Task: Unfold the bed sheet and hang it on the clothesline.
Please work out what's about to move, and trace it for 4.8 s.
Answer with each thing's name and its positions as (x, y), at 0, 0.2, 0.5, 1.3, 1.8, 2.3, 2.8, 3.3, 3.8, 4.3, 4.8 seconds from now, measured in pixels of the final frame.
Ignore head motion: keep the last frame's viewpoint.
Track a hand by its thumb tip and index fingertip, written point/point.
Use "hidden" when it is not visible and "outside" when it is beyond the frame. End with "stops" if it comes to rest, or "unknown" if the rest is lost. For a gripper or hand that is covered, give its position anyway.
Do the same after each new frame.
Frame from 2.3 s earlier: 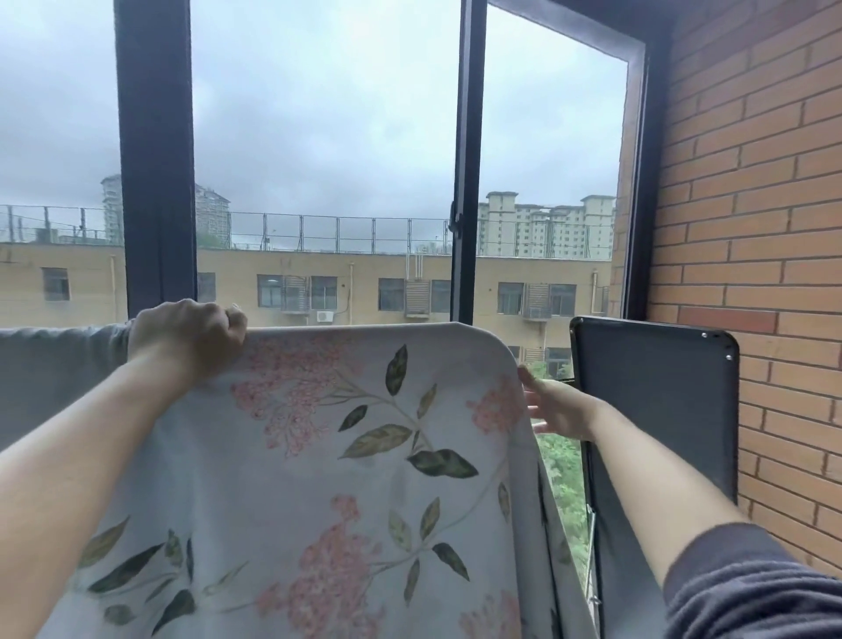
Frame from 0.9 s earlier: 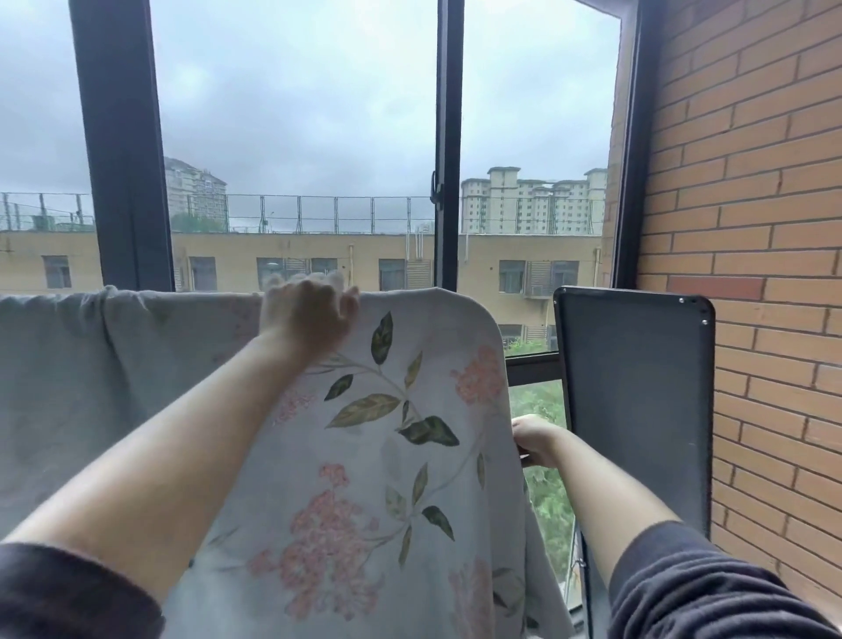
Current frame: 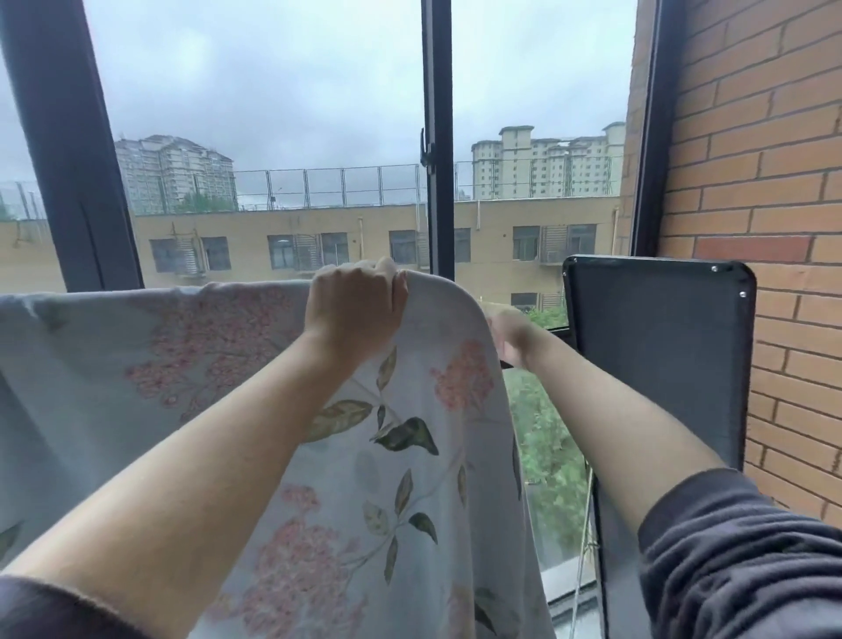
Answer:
floral bed sheet: (224, 481) (165, 485) (36, 537) outside outside outside outside outside outside hidden hidden
left hand: (399, 263)/(379, 283) (328, 258)/(309, 295) (39, 290)/(27, 338) outside outside outside outside outside unknown
right hand: (470, 306)/(450, 319) (408, 243)/(401, 279) (330, 258)/(361, 299) outside/(24, 339) outside/(20, 326) outside outside outside outside unknown

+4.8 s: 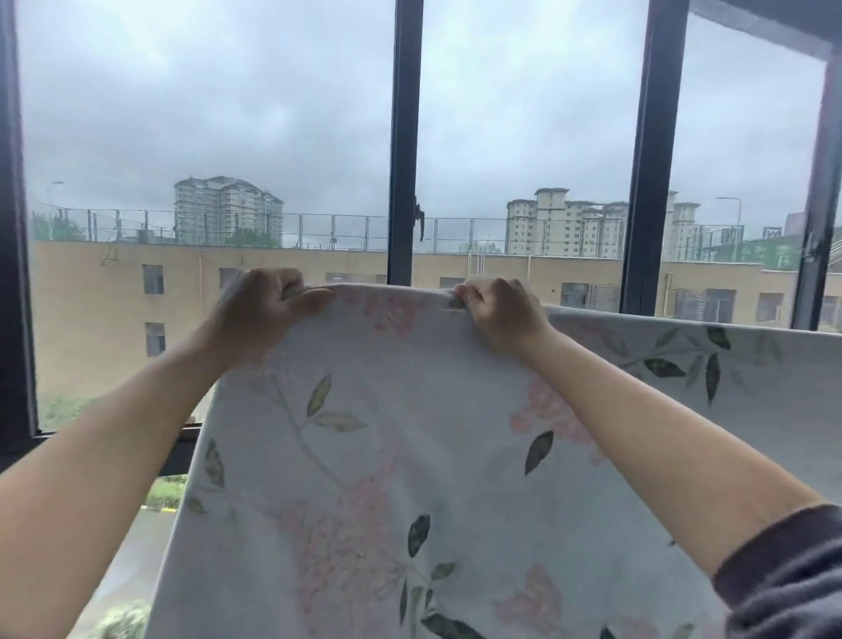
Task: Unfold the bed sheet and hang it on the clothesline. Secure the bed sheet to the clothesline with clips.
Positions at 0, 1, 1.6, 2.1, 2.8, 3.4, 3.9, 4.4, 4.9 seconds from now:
floral bed sheet: (553, 494) (608, 574) (577, 612) outside outside outside outside outside (570, 612)
large light blue clip: hidden hidden hidden hidden outside outside (70, 628) outside outside
left hand: (338, 292)/(282, 308) (265, 484)/(268, 486) (254, 635)/outside (260, 604)/(267, 622) (248, 561)/(273, 523) (317, 588)/(330, 524) (300, 546)/(293, 521) (234, 629)/(272, 580) outside/(374, 632)
right hand: (457, 282)/(461, 302) (461, 453)/(444, 407) outside outside (368, 550)/(386, 591) (490, 483)/(458, 470) (496, 449)/(469, 438) (446, 557)/(428, 528) (368, 611)/(400, 581)

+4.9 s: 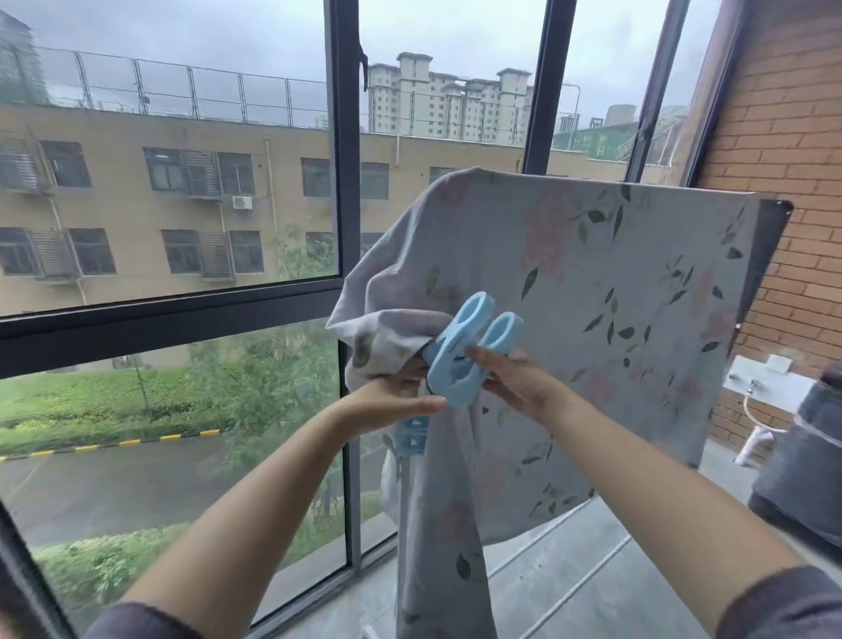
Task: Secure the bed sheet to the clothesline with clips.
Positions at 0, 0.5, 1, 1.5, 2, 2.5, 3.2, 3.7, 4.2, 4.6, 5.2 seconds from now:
floral bed sheet: (566, 349) (566, 349) (566, 349) (566, 349) (558, 343) (497, 368) (556, 351) stops
large light blue clip: (470, 350) (516, 354) (512, 353) (467, 401) (460, 385) (252, 366) (344, 388) (462, 432) (625, 373) (646, 276) (602, 143)
large light blue clip: (412, 435) (452, 439) (440, 433) (406, 452) (365, 415) (121, 286) (243, 342) (414, 319) (586, 279) (578, 205) (522, 128)
left hand: (450, 402)/(446, 377) (433, 444)/(442, 412) (456, 441)/(438, 447) (440, 476)/(395, 448) (358, 420)/(354, 407) (124, 311)/(99, 294) (245, 365)/(218, 354) (413, 345)/(421, 341) (593, 305)/(545, 296) (587, 230)/(532, 220) (528, 162)/(472, 151)
right hand: (462, 350)/(456, 346) (509, 359)/(525, 353) (502, 363)/(509, 348) (461, 406)/(475, 406) (459, 379)/(458, 381) (259, 353)/(247, 343) (344, 370)/(350, 392) (434, 419)/(436, 434) (658, 388)/(595, 390) (675, 278)/(642, 268) (611, 123)/(603, 100)

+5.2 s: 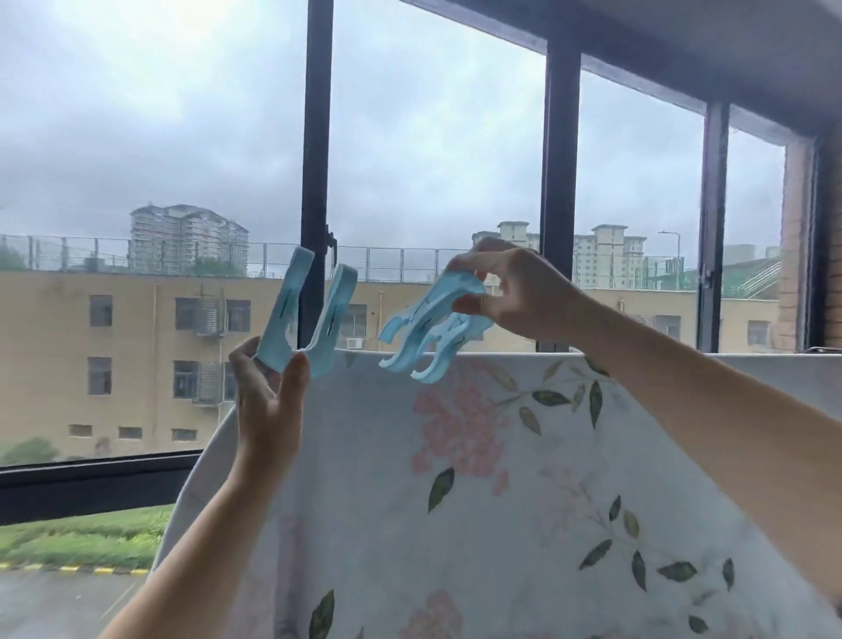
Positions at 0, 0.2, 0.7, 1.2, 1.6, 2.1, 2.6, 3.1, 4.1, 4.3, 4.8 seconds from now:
floral bed sheet: (526, 507) (526, 507) (526, 507) (526, 507) (526, 507) (526, 507) outside (236, 625) (269, 637) (343, 617) (485, 568)
large light blue clip: (434, 327) (411, 315) (387, 334) stops
large light blue clip: (305, 316) (298, 311) (293, 313) (301, 375) (319, 563) outside (68, 618) (29, 531) (108, 585) (145, 626) outside
left hand: (300, 356)/(277, 338) (294, 347)/(270, 336) (289, 343)/(273, 336) (298, 428)/(281, 387) outside/(289, 587) outside outside/(8, 562) outside outside (27, 571)/(49, 544) outside
right hand: (451, 302)/(443, 276) (417, 295)/(403, 274) (380, 314)/(373, 282) (418, 368)/(417, 334) (334, 568)/(322, 559) outside/(174, 628) (58, 615)/(66, 592) (16, 533)/(22, 509) (100, 573)/(111, 555) (142, 615)/(144, 597) outside

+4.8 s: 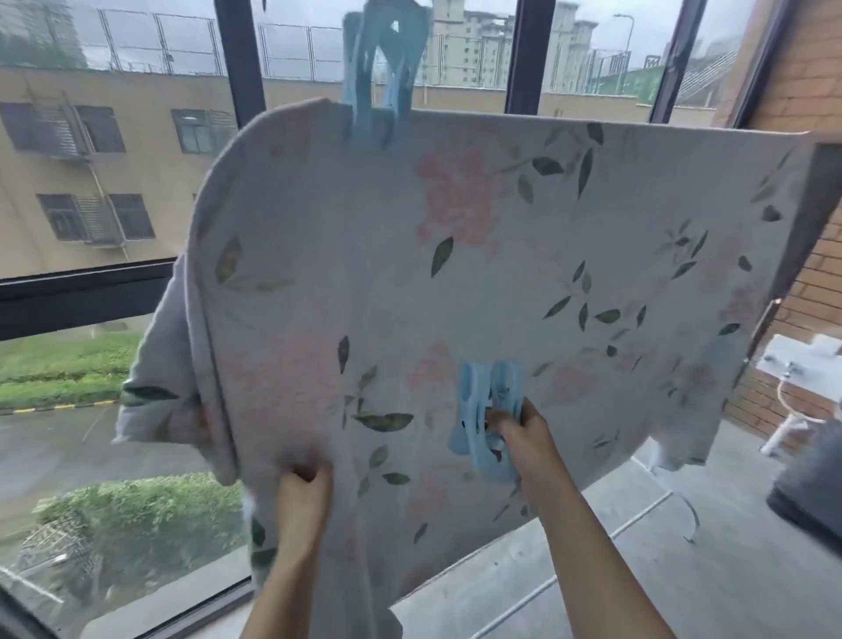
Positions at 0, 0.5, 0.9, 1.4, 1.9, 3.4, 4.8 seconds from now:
floral bed sheet: (487, 316) (488, 296) (488, 296) (488, 296) (488, 296) (488, 296) (716, 258)
large light blue clip: (488, 419) (623, 411) (659, 347) (740, 317) (804, 246) (806, 116) (786, 119)
left hand: (329, 457)/(326, 483) (571, 389)/(571, 385) (648, 331)/(637, 325) (727, 314)/(715, 312) (773, 235)/(784, 224) (780, 153)/(775, 139) (784, 233)/(769, 232)
right hand: (482, 413)/(484, 393) (622, 398)/(621, 386) (658, 335)/(656, 326) (764, 330)/(752, 318) (828, 252)/(823, 237) (835, 96)/(819, 86) (786, 210)/(781, 214)

